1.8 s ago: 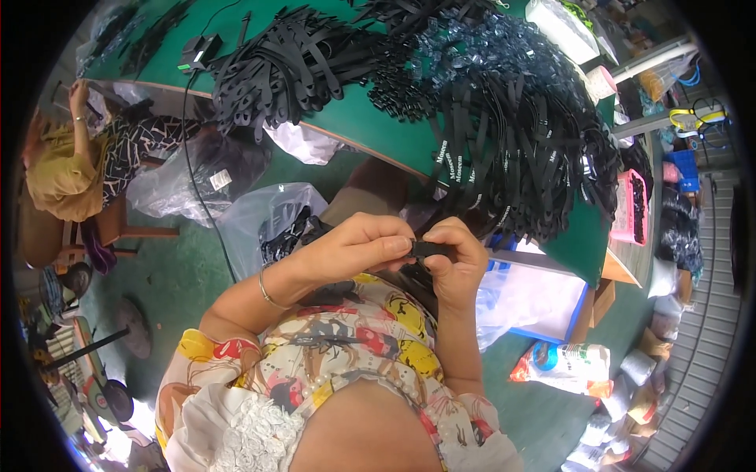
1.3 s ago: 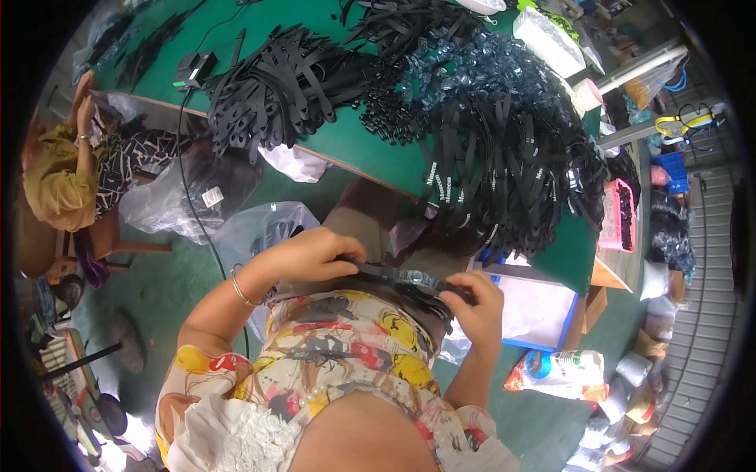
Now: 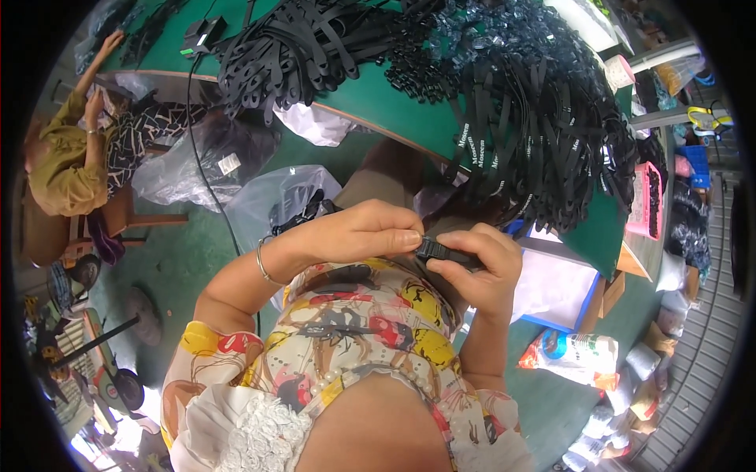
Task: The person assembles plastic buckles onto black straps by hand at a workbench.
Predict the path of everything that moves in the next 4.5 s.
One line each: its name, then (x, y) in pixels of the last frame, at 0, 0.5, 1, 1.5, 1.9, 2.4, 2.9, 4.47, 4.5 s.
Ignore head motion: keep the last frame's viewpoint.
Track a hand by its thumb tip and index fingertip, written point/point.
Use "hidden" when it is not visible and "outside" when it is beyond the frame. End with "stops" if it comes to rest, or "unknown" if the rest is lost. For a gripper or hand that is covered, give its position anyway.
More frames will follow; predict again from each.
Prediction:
black strap with buckles: (442, 253) (402, 253) (393, 239) (393, 239) (393, 239) hidden hidden hidden hidden
black strap with white logo: hidden hidden (492, 123) (519, 166) (543, 184) (468, 204) (496, 235) (461, 220) (461, 220)
translucent blue-gray buckle: hidden hidden hidden hidden hidden hidden (452, 26) (439, 197) (439, 197)
left hand: (415, 239)/(410, 254) (345, 238)/(349, 227) (339, 209)/(337, 196) (314, 11)/(298, 13) outside/(311, 1) (488, 182)/(480, 174) (429, 45)/(444, 46) (423, 175)/(444, 195) (422, 175)/(443, 194)
right hand: (432, 264)/(449, 241) (451, 285)/(457, 269) (496, 138)/(504, 129) (532, 132)/(532, 121) (568, 165)/(561, 158) (527, 153)/(512, 145) (522, 209)/(497, 204) (455, 224)/(466, 210) (456, 223)/(466, 210)

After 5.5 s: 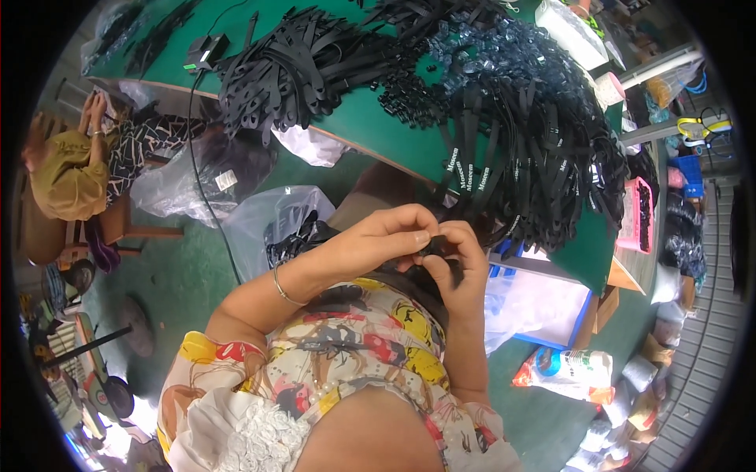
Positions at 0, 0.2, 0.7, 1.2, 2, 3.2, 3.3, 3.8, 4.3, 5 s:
black strap with white logo: (439, 249) (441, 255) (435, 257) (439, 243) (421, 263) (437, 262) (436, 264) (447, 258) (434, 248) (439, 260)
translucent blue-gray buckle: hidden hidden hidden hidden hidden hidden hidden hidden (404, 222) (421, 244)
left hand: (427, 234)/(431, 241) (420, 232)/(417, 243) (411, 238)/(409, 245) (410, 238)/(409, 225) (406, 270)/(405, 255) (416, 253)/(416, 270) (417, 254)/(413, 268) (406, 242)/(413, 253) (418, 242)/(419, 238) (411, 241)/(406, 277)
right hand: (424, 256)/(436, 240) (420, 259)/(433, 240) (413, 261)/(426, 239) (445, 240)/(447, 228) (411, 269)/(412, 266) (416, 269)/(429, 243) (409, 271)/(422, 244) (427, 260)/(439, 243) (439, 245)/(434, 218) (429, 251)/(437, 242)

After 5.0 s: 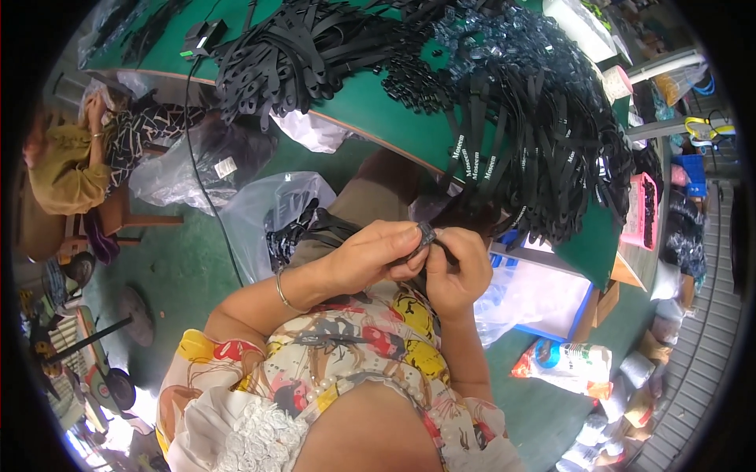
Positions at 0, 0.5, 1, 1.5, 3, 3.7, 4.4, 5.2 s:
black strap with white logo: (444, 250) (421, 241) (425, 244) (407, 249) (432, 254) (439, 253) (435, 254) (426, 269)
translucent blue-gray buckle: (425, 234) (422, 236) (417, 242) (413, 247) hidden (425, 253) (422, 252) hidden
left hand: (415, 230)/(409, 267) (420, 243)/(413, 247) (414, 245)/(419, 239) (407, 236)/(402, 246) (418, 243)/(412, 263) (417, 242)/(414, 262) (408, 245)/(407, 262) (373, 262)/(381, 250)
right hand: (434, 241)/(442, 232) (431, 240)/(435, 233) (455, 245)/(435, 245) (409, 259)/(419, 236) (420, 260)/(433, 246) (423, 264)/(430, 239) (421, 265)/(433, 239) (451, 289)/(459, 270)

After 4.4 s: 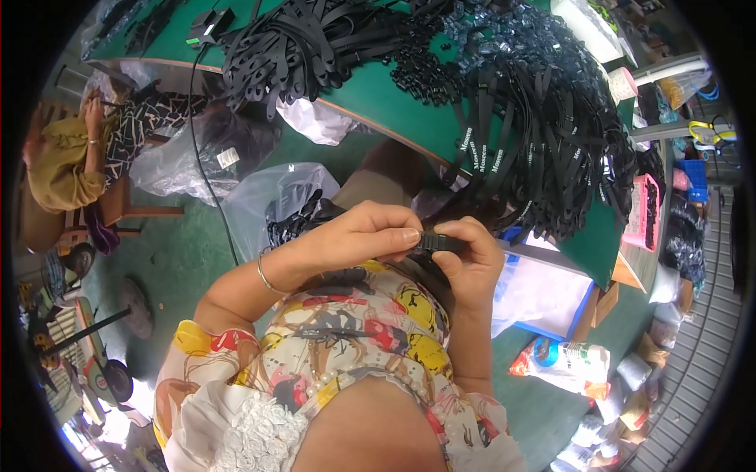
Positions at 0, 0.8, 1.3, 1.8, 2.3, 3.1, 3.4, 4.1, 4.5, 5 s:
black strap with white logo: (444, 244) (433, 260) (392, 246) (374, 244) (374, 244) hidden hidden hidden hidden hidden
black strap with white logo: hidden hidden hidden (502, 103) (550, 152) (497, 211) (493, 238) (506, 217) (488, 237) (480, 237)
translucent blue-gray buckle: hidden hidden hidden hidden hidden hidden (468, 43) (473, 170) (456, 194) (444, 197)
left hand: (417, 234)/(414, 252) (379, 251)/(387, 241) (328, 239)/(332, 221) (315, 47)/(310, 36) (316, 5)/(300, 5) (475, 133)/(482, 122) (468, 57)/(450, 48) (461, 160)/(465, 188) (440, 184)/(442, 209) (427, 182)/(430, 213)
right hand: (428, 255)/(441, 229) (457, 281)/(465, 262) (486, 177)/(489, 166) (497, 106)/(503, 98) (579, 118)/(572, 105) (534, 181)/(518, 170) (521, 206)/(501, 202) (488, 210)/(484, 186) (460, 231)/(463, 208) (464, 233)/(456, 213)

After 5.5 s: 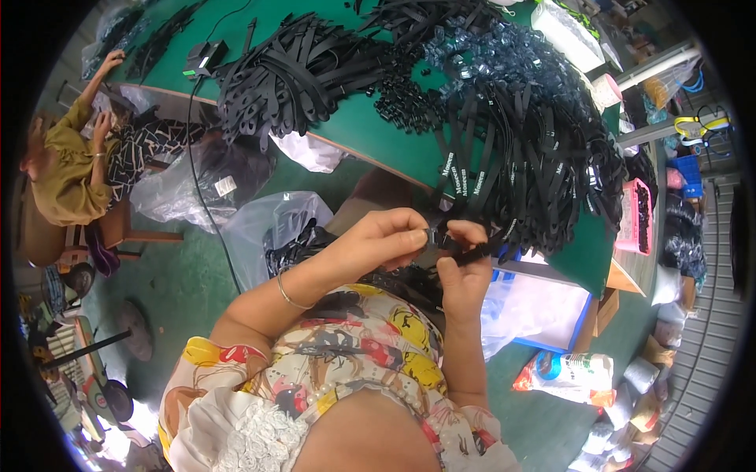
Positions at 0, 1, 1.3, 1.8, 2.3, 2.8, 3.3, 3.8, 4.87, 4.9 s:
black strap with white logo: (463, 253) (451, 262) (445, 260) (430, 255) (456, 288) (432, 283) (432, 265) (436, 265) (426, 249) (432, 247)
translucent blue-gray buckle: (431, 236) (412, 256) (415, 252) (412, 268) (410, 285) (407, 278) (406, 266) (416, 263) hidden hidden
left hand: (421, 235)/(426, 246) (408, 242)/(407, 252) (413, 247)/(403, 256) (412, 268)/(404, 260) (405, 282)/(402, 291) (400, 264)/(405, 281) (406, 242)/(409, 272) (404, 258)/(406, 272) (396, 216)/(403, 232) (390, 211)/(400, 232)
right hand: (441, 251)/(446, 234) (416, 264)/(424, 247) (407, 262)/(416, 245) (419, 258)/(419, 264) (430, 286)/(424, 303) (448, 282)/(439, 307) (420, 272)/(429, 259) (408, 274)/(425, 250) (427, 256)/(428, 246) (432, 252)/(434, 242)

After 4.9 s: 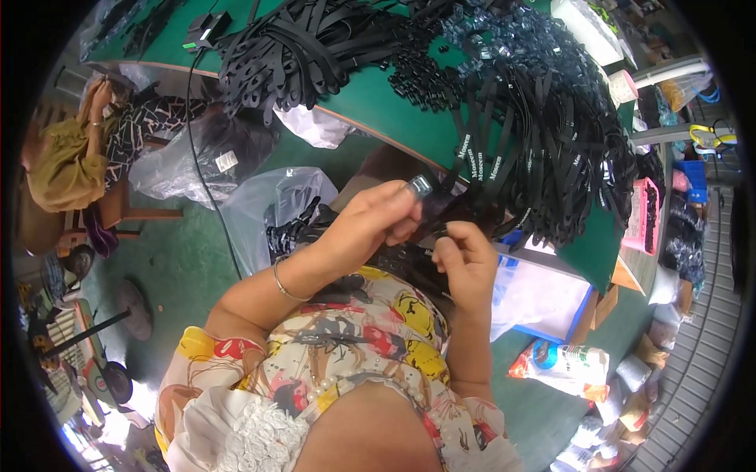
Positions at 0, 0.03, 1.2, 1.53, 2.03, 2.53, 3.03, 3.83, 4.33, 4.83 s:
black strap with white logo: (438, 235) (445, 233) (438, 239) (442, 241) (435, 237) (440, 252) (428, 244) (417, 250) (419, 252) (418, 243)
translucent blue-gray buckle: (421, 186) (419, 186) (417, 216) (424, 220) (425, 227) (422, 248) (421, 241) (409, 245) (415, 247) (412, 241)
left hand: (411, 200)/(417, 217) (406, 194)/(414, 216) (399, 197)/(398, 241) (408, 207)/(406, 246) (413, 219)/(412, 247) (412, 246)/(408, 253) (412, 235)/(417, 236) (402, 244)/(392, 244) (410, 241)/(402, 238) (404, 237)/(402, 233)
right hand: (439, 242)/(440, 232) (444, 238)/(447, 228) (433, 235)/(443, 230) (433, 235)/(442, 230) (434, 234)/(440, 220) (450, 259)/(443, 258) (412, 254)/(423, 233) (410, 260)/(419, 235) (410, 255)/(417, 233) (414, 253)/(419, 231)

